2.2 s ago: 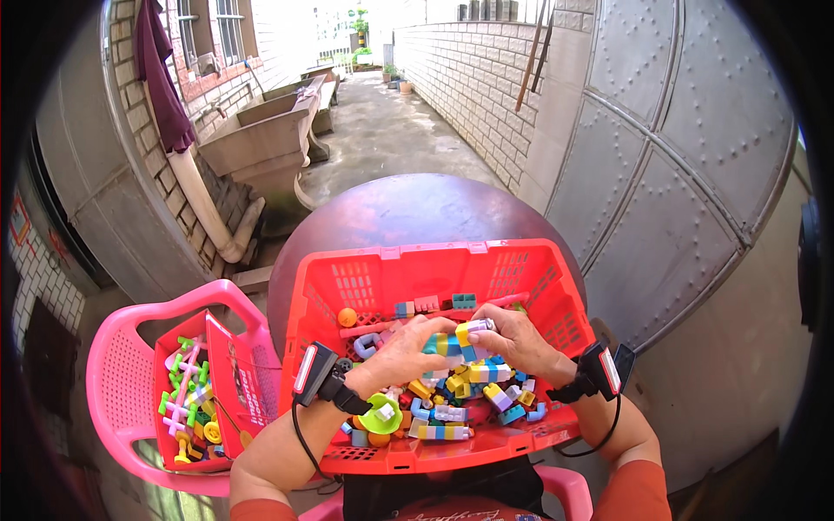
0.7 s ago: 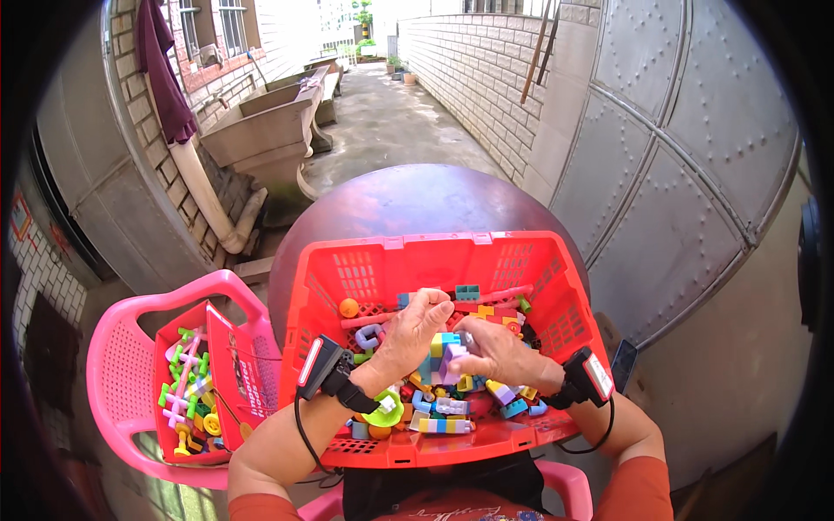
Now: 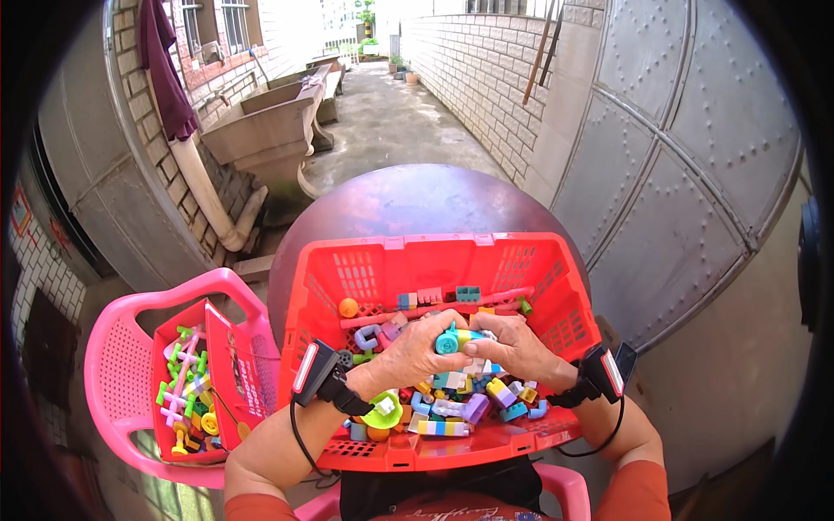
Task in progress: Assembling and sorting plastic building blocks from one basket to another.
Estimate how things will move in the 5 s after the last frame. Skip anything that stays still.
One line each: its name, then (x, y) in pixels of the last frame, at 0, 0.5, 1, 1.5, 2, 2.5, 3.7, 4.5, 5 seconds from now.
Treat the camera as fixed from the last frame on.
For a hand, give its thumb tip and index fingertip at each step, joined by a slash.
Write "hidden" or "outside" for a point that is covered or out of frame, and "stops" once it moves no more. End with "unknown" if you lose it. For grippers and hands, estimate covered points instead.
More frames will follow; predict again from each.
teal wheeled block assembly: (451, 341) (446, 334) (449, 335) (455, 344) (439, 328) (439, 342) (454, 338) (456, 334) (409, 358)
small white cloth: (489, 336) (487, 337) (487, 342) (492, 338) (483, 330) (480, 352) (480, 326) (486, 313) (508, 293)
left hand: (472, 362)/(463, 338) (469, 343)/(465, 323) (475, 350)/(465, 327) (479, 357)/(465, 327) (453, 317)/(444, 305) (448, 311)/(450, 309) (468, 355)/(461, 290) (454, 357)/(453, 312) (413, 362)/(418, 323)
right hand: (466, 347)/(472, 341) (472, 360)/(469, 342) (469, 356)/(459, 350) (474, 351)/(469, 346) (474, 345)/(464, 338) (459, 372)/(461, 359) (464, 342)/(461, 316) (472, 321)/(473, 310) (491, 303)/(493, 289)

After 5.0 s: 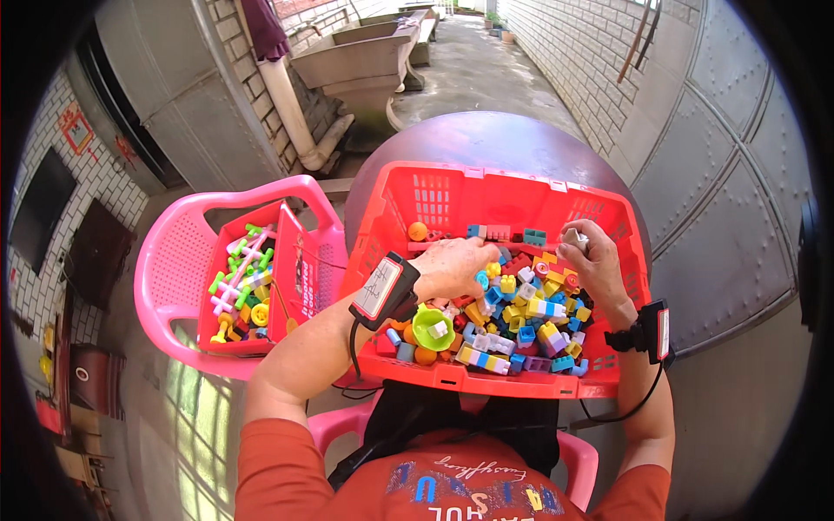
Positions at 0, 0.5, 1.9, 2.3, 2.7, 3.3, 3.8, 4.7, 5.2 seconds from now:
small white cloth: (580, 241) (565, 252) (562, 254) (569, 272) (575, 290) (586, 328) (559, 381) (555, 370) (550, 371)
pink and green tube toy assembly: (242, 270) (242, 270) (258, 202) (225, 242) (212, 286) (229, 280) stops
red cardboard box of toys: (258, 281) (258, 281) (258, 281) (258, 281) (258, 281) (258, 281) (258, 286) (248, 281) (249, 266)
left hand: (478, 287)/(491, 251) (396, 282)/(401, 261) (245, 229)/(238, 225) (236, 260)/(228, 261) (262, 283)/(247, 270) (316, 348)/(315, 339) (297, 342)/(285, 315) (279, 319)/(266, 295) (291, 354)/(286, 335)
right hand: (562, 246)/(567, 234) (558, 260)/(560, 250) (549, 260)/(544, 252) (559, 254)/(553, 243) (578, 239)/(575, 227) (568, 345)/(566, 327) (539, 406)/(548, 369) (543, 378)/(550, 361) (541, 376)/(546, 362)

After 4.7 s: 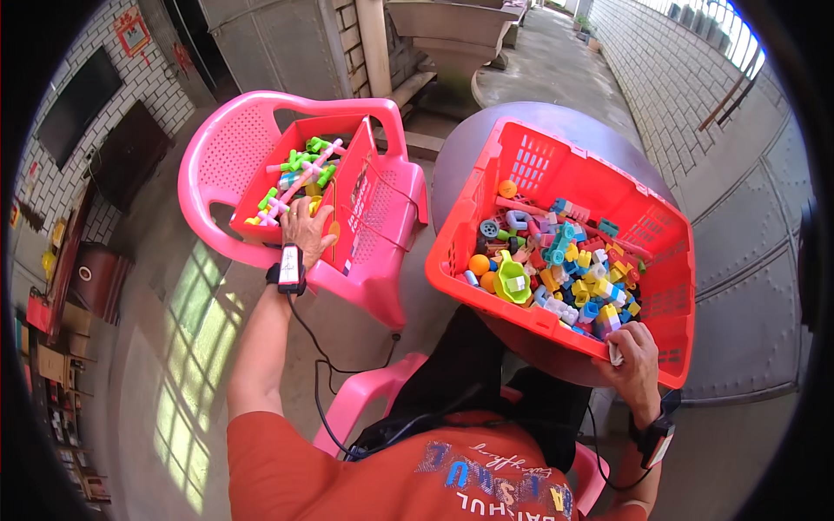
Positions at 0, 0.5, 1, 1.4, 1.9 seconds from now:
small white cloth: (614, 353) (609, 353) (601, 359) (606, 355) (673, 382)
red plastic basket of blocks: (567, 250) (567, 250) (589, 255) (594, 271) (604, 275)
red cardboard box of toys: (310, 190) (319, 174) stops
pink plastic chair: (300, 193) (300, 188) (309, 165) (325, 181) (325, 181)
left hand: (332, 239)/(327, 209) (331, 280)/(332, 258) (287, 247)/(286, 228) (353, 324)/(360, 303) (368, 424)/(369, 404)
right hand: (598, 360)/(613, 342) (598, 357)/(610, 342) (595, 358)/(605, 347) (590, 363)/(608, 338) (666, 381)/(673, 371)

